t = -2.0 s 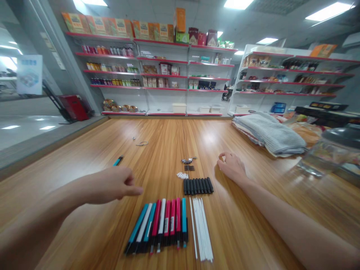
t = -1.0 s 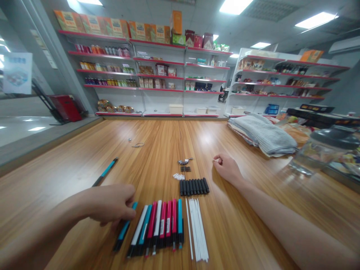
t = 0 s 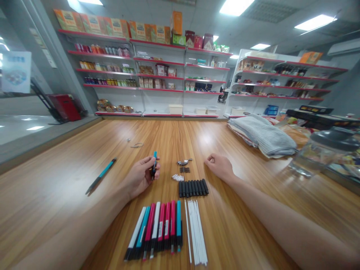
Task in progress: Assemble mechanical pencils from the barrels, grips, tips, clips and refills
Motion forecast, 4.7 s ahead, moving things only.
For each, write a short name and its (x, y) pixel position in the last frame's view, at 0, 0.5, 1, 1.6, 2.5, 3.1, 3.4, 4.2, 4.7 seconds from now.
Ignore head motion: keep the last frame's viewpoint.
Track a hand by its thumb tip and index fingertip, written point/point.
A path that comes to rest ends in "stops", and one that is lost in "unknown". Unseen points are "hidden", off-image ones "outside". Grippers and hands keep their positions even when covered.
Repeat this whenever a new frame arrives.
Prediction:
turquoise pencil barrel: (154, 165) (151, 160) (154, 160) (162, 165) (171, 173) (168, 171) (165, 170) (173, 169) (172, 175)
left hand: (156, 160)/(158, 160) (154, 159)/(155, 158) (156, 159)/(159, 162) (168, 171)/(168, 169) (172, 175)/(173, 177) (167, 173)/(165, 177) (165, 172)/(163, 176) (181, 175)/(179, 177) (169, 176)/(175, 176)
right hand: (207, 161)/(208, 162) (199, 164)/(197, 161) (198, 163)/(195, 162) (193, 168)/(190, 166) (194, 166)/(191, 166) (196, 164)/(193, 164) (196, 164)/(193, 164) (185, 180)/(182, 178) (186, 178)/(184, 178)

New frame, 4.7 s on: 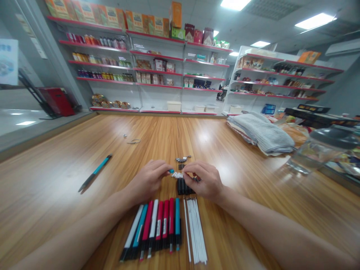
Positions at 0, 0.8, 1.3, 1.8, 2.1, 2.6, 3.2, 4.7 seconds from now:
thin white refill: hidden hidden (201, 228) (210, 235) (225, 232) (230, 227) (193, 169) (191, 175)
left hand: (168, 172)/(174, 173) (174, 179)/(175, 178) (170, 176)/(173, 175) (170, 176)/(173, 175) (169, 177)/(173, 175) (169, 176)/(173, 174) (169, 176)/(174, 174) (172, 180)/(176, 180)
right hand: (186, 175)/(184, 175) (181, 180)/(180, 173) (202, 218)/(223, 225) (208, 225)/(226, 225) (222, 225)/(229, 227) (226, 224)/(227, 222) (196, 170)/(197, 170) (192, 180)/(191, 176)

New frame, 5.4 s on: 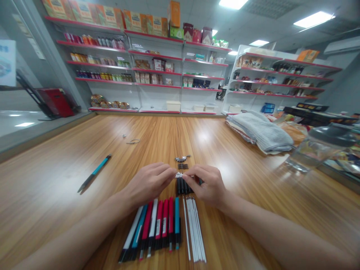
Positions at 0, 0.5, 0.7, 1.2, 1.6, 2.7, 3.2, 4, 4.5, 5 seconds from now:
thin white refill: (181, 175) (168, 161) (170, 164) (171, 165) (177, 171) (176, 171) (175, 170) (177, 170) (177, 175) hidden
black pencil grip: (205, 183) (205, 183) (205, 183) (205, 183) (205, 183) (205, 183) (208, 181) (192, 167) (186, 174) (181, 177)
left hand: (172, 178)/(175, 176) (164, 167)/(163, 170) (165, 167)/(164, 172) (165, 169)/(165, 173) (170, 175)/(170, 176) (169, 175)/(169, 176) (169, 175)/(168, 175) (170, 176)/(170, 175) (174, 179)/(176, 175) (176, 181)/(176, 176)
right hand: (186, 177)/(187, 179) (196, 166)/(189, 164) (197, 165)/(190, 162) (197, 165)/(194, 166) (195, 167)/(190, 166) (197, 162)/(199, 167) (208, 180)/(207, 176) (197, 169)/(196, 167) (191, 176)/(188, 171) (187, 182)/(184, 176)

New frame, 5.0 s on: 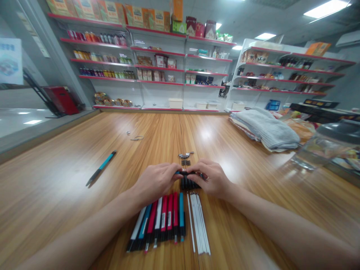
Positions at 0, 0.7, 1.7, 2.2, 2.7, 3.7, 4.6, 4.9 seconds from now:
turquoise pencil barrel: (177, 173) (178, 173) (175, 171) (171, 164) hidden hidden hidden hidden
black pencil grip: (185, 173) (185, 173) (184, 171) (179, 162) (180, 163) (177, 165) stops
silver pencil tip: hidden hidden (192, 153) (192, 153) (194, 154) (185, 163) hidden hidden
left hand: (180, 177)/(179, 173) (180, 178)/(179, 173) (179, 175)/(177, 172) (176, 166)/(177, 159) (174, 166)/(170, 167) (176, 169)/(172, 167) (175, 171)/(170, 172) (176, 172)/(171, 173)
right hand: (191, 178)/(188, 172) (191, 177)/(190, 174) (204, 156)/(201, 166) (201, 149)/(199, 149) (196, 154)/(197, 155) (188, 163)/(189, 161) (185, 169)/(180, 166) (184, 171)/(183, 168)

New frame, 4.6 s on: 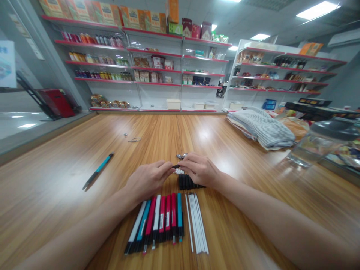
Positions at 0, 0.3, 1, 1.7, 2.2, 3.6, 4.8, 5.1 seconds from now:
black pencil grip: (175, 167) (176, 168) (177, 169) (175, 167) (177, 167) (183, 159) (183, 160) (185, 162)
left hand: (173, 172)/(168, 173) (174, 173)/(169, 174) (174, 174)/(169, 173) (172, 170)/(172, 168) (171, 169)/(172, 166) (156, 153)/(159, 163) (159, 158)/(160, 166) (162, 161)/(162, 167)
right hand: (183, 170)/(178, 167) (182, 171)/(181, 169) (182, 172)/(185, 172) (183, 170)/(190, 173) (186, 169)/(192, 173) (191, 161)/(195, 166) (191, 160)/(196, 165) (192, 162)/(199, 169)

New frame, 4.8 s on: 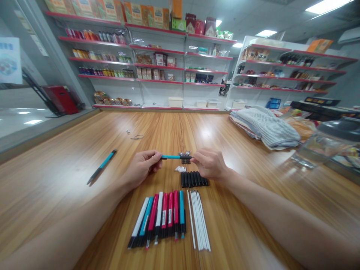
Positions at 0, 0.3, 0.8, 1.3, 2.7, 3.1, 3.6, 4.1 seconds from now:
turquoise pencil barrel: (170, 157) (172, 159) (172, 162) (174, 161) (175, 158) (172, 157) (161, 158) (150, 166)
black pencil grip: (186, 157) (187, 160) (187, 159) (189, 160) (190, 157) (188, 158) (169, 170) (144, 184)
silver pencil tip: hidden hidden hidden hidden hidden hidden (175, 177) (141, 196)
left hand: (162, 155)/(162, 163) (165, 159)/(165, 164) (163, 156)/(162, 172) (163, 158)/(162, 172) (167, 162)/(168, 162) (166, 157)/(166, 156) (159, 150)/(157, 146) (158, 150)/(155, 149)

